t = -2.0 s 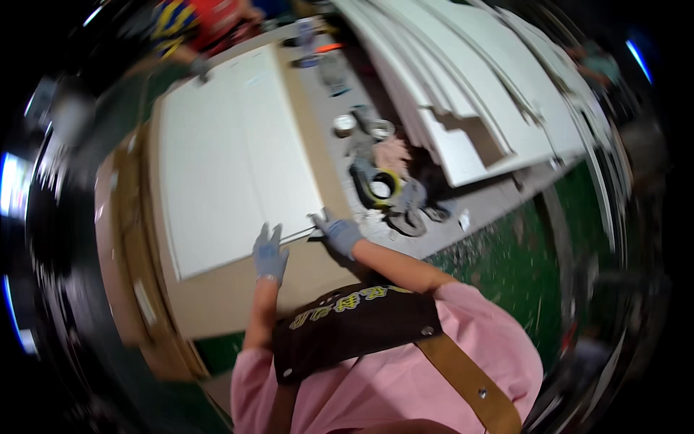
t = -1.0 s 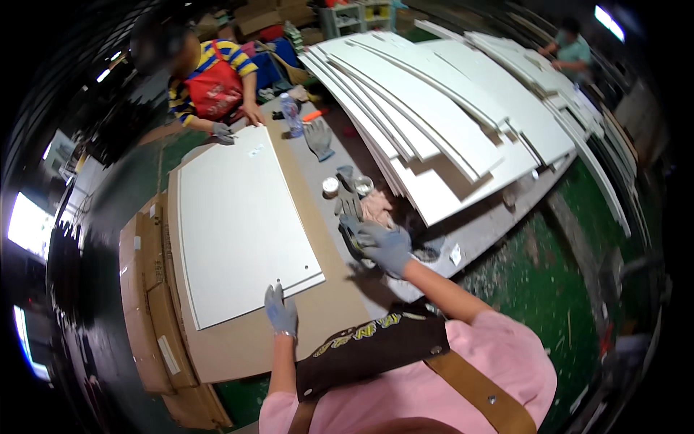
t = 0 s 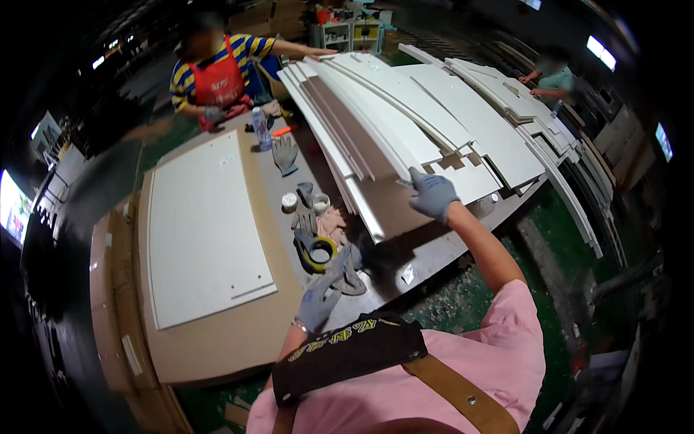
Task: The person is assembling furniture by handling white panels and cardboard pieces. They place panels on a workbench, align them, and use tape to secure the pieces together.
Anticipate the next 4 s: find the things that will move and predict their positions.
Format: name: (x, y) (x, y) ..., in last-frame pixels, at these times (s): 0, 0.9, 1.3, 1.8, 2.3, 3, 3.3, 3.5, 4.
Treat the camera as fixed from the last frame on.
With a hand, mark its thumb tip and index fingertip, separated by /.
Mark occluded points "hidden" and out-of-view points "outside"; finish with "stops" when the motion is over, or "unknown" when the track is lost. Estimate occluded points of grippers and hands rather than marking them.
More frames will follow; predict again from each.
white panel with two end holes: (363, 114) (334, 192) (233, 271) (206, 265) (210, 233) (206, 235) (200, 236) (203, 229) (203, 229)
yellow utility knife: (408, 186) hidden hidden (254, 328) (256, 323) hidden hidden hidden hidden
left hand: (339, 293)/(337, 275) (315, 283)/(318, 272) (229, 322)/(233, 318) (208, 326)/(214, 327) (200, 285)/(197, 289) (232, 302)/(216, 287) (246, 308)/(230, 294) (240, 306)/(224, 293) (331, 203)/(333, 196)
right hand: (416, 196)/(416, 179) (378, 305)/(372, 287) (276, 326)/(267, 309) (248, 340)/(253, 329) (254, 332)/(255, 322) (297, 314)/(298, 311) (302, 311)/(302, 309) (313, 283)/(314, 275) (422, 152)/(433, 147)

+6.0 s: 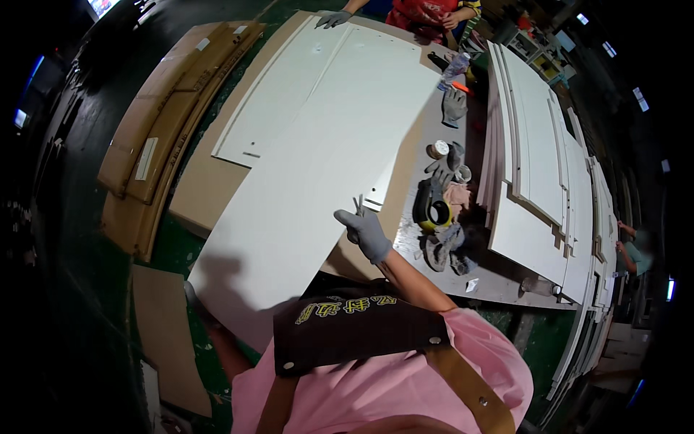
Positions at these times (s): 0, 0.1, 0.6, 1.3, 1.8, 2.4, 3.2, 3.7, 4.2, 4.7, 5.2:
wide white panel with label: (320, 174) (281, 171) (230, 201) (228, 143) (256, 123) (272, 95) (278, 91) (272, 101) (274, 97) (316, 78) (316, 78)
yellow utility knife: (358, 208) (329, 197) (279, 194) (271, 117) (295, 136) (291, 162) (390, 186) (385, 184) (379, 183) (376, 231) (436, 348)
left hand: (187, 283)/(203, 267) (181, 295)/(195, 278) (180, 322)/(180, 313) (196, 283)/(183, 273) (247, 247)/(254, 238) (267, 195)/(279, 177) (241, 133)/(221, 127) (239, 148)/(227, 129) (229, 170)/(229, 137) (281, 209)/(273, 185) (345, 246)/(326, 226)
right hand: (340, 212)/(357, 226) (311, 202)/(329, 214) (264, 205)/(277, 214) (271, 112)/(260, 128) (282, 142)/(290, 147) (298, 162)/(296, 155) (391, 184)/(393, 172) (385, 179)/(389, 171) (383, 185)/(385, 172) (375, 237)/(378, 224) (437, 350)/(439, 342)

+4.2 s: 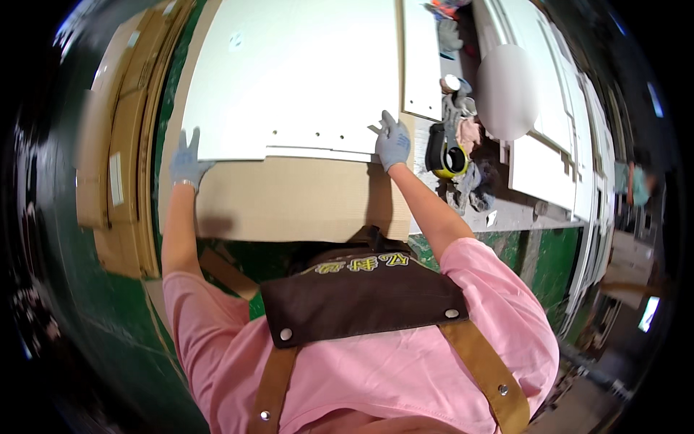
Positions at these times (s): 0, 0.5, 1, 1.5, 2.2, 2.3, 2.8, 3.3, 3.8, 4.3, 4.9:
wide white panel with label: (233, 65) (272, 33) stops
large notched white panel: hidden (578, 154) (578, 154) (578, 154) (578, 154) (577, 164) (574, 162) (575, 173) (571, 176) (572, 163) (574, 140)
yellow utility knife: (380, 129) (390, 185) (465, 283) (504, 271) (552, 216) (554, 214) (552, 215) (557, 246) (554, 251) (557, 238) (558, 213)
left hand: (208, 162)/(195, 127) (279, 186)/(262, 162) (357, 203)/(332, 188) (355, 201)/(332, 195) (449, 242)/(436, 235) (469, 239)/(459, 232) (540, 230)/(535, 223) (545, 229)/(539, 222) (533, 224)/(528, 219) (537, 225)/(531, 219) (535, 237)/(525, 231)
right hand: (385, 131)/(383, 115) (391, 191)/(390, 176) (466, 285)/(466, 276) (507, 270)/(506, 264) (560, 213)/(553, 210) (562, 207)/(555, 208) (558, 207)/(553, 209) (561, 236)/(558, 238) (558, 241)/(552, 243) (561, 229)/(556, 231) (563, 204)/(557, 205)

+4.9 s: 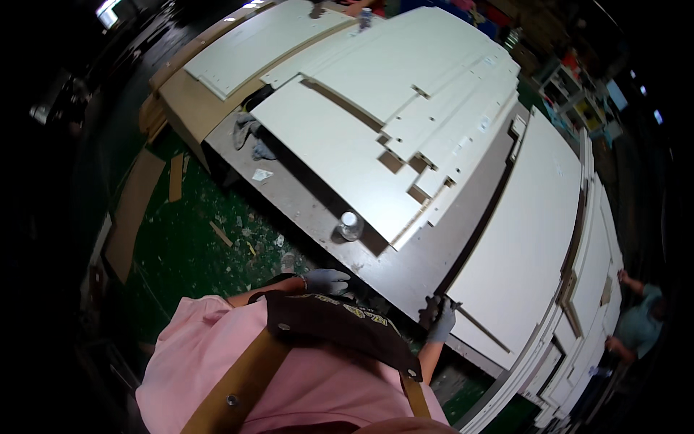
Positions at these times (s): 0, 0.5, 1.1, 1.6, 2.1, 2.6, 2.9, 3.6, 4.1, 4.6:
yellow utility knife: (436, 309) (299, 228) (206, 163) (196, 111) (183, 93) (183, 116) (215, 131) (256, 152) (257, 155) (242, 138)
left hand: (346, 286)/(347, 278) (268, 251)/(275, 245) (204, 215)/(209, 210) (184, 161)/(193, 169) (195, 153)/(206, 152) (175, 133)/(187, 139) (174, 105)/(174, 103) (193, 109)/(190, 101) (209, 85)/(207, 72) (215, 92)/(224, 75)
right hand: (450, 298)/(441, 298) (311, 220)/(317, 215) (206, 166)/(211, 165) (194, 115)/(200, 111) (183, 97)/(188, 98) (182, 118)/(187, 119) (212, 134)/(217, 136) (255, 153)/(262, 154) (255, 156)/(267, 155) (240, 143)/(256, 138)

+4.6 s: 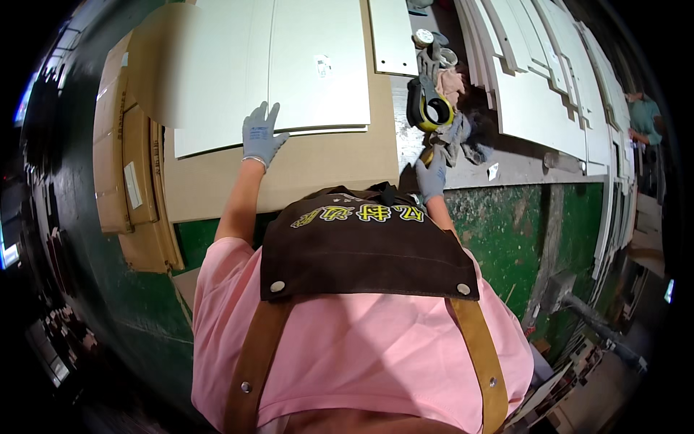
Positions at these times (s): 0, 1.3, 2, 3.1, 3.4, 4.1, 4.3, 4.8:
narrow white strip with end label: hidden hidden hidden (410, 22) (216, 59) (198, 50) (191, 72) (181, 43)
left hand: (286, 134)/(276, 103) (282, 139)/(271, 111) (287, 137)/(268, 111) (389, 142)/(379, 109) (308, 121)/(301, 103) (247, 98)/(246, 90) (236, 106)/(234, 97) (243, 98)/(238, 85)
right hand: (421, 159)/(437, 143) (490, 69)/(510, 61) (491, 74)/(509, 62) (357, 180)/(361, 153) (298, 164)/(296, 140) (263, 137)/(271, 120) (266, 155)/(261, 124) (261, 149)/(262, 119)

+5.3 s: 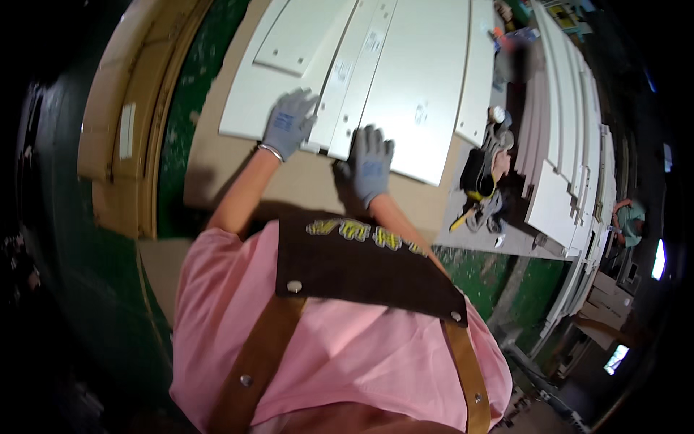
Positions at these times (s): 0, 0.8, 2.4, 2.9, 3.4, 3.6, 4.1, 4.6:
narrow white strip with end label: (347, 60) (406, 14) (419, 60) (419, 60) (419, 60) (419, 60) (419, 60) (542, 96)
narrow white strip with middle label: (371, 56) (378, 39) stops
left hand: (313, 119)/(315, 99) (324, 156)/(338, 128) (294, 100)/(274, 88) (276, 91)/(267, 80) (259, 61)/(235, 50) (263, 71)/(242, 61) (259, 81)/(246, 68) (248, 72)/(229, 69)
right hand: (342, 161)/(363, 130) (342, 156)/(349, 129) (432, 169)/(444, 155) (422, 166)/(437, 151) (422, 167)/(441, 153) (423, 167)/(439, 152) (422, 167)/(432, 154) (426, 152)/(438, 131)

